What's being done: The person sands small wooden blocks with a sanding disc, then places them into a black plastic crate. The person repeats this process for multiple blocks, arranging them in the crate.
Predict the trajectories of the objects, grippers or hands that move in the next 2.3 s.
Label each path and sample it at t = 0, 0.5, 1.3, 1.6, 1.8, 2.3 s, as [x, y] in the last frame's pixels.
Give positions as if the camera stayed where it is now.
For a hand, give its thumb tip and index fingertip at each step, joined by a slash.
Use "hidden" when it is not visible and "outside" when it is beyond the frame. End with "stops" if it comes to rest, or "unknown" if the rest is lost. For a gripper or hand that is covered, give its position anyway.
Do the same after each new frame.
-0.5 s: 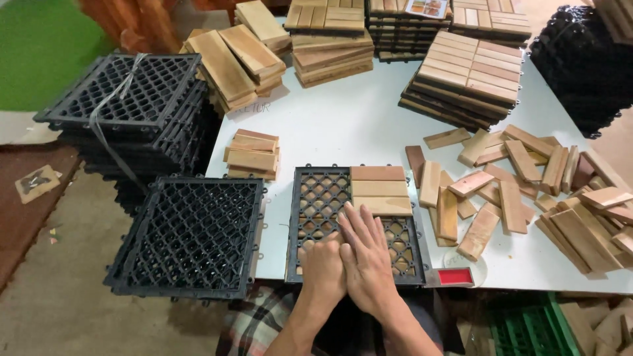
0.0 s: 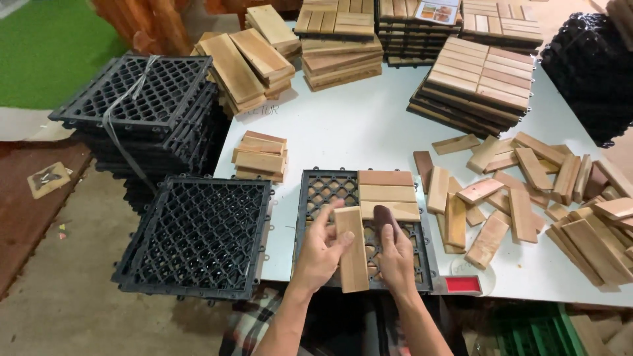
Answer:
small light wooden block: [351, 249] [350, 249] [352, 249] [352, 250] [339, 239] [329, 247]
round sanding disc: [384, 220] [375, 233] [375, 233] [375, 233] [371, 234] [370, 229]
left hand: [354, 232]/[344, 202] [333, 213]/[339, 209] [334, 219]/[338, 210] [350, 230]/[345, 203] [337, 225]/[339, 218] [338, 240]/[334, 215]
right hand: [386, 225]/[383, 209] [358, 260]/[350, 242] [362, 260]/[357, 241] [360, 262]/[355, 242] [365, 242]/[375, 219] [361, 241]/[373, 223]

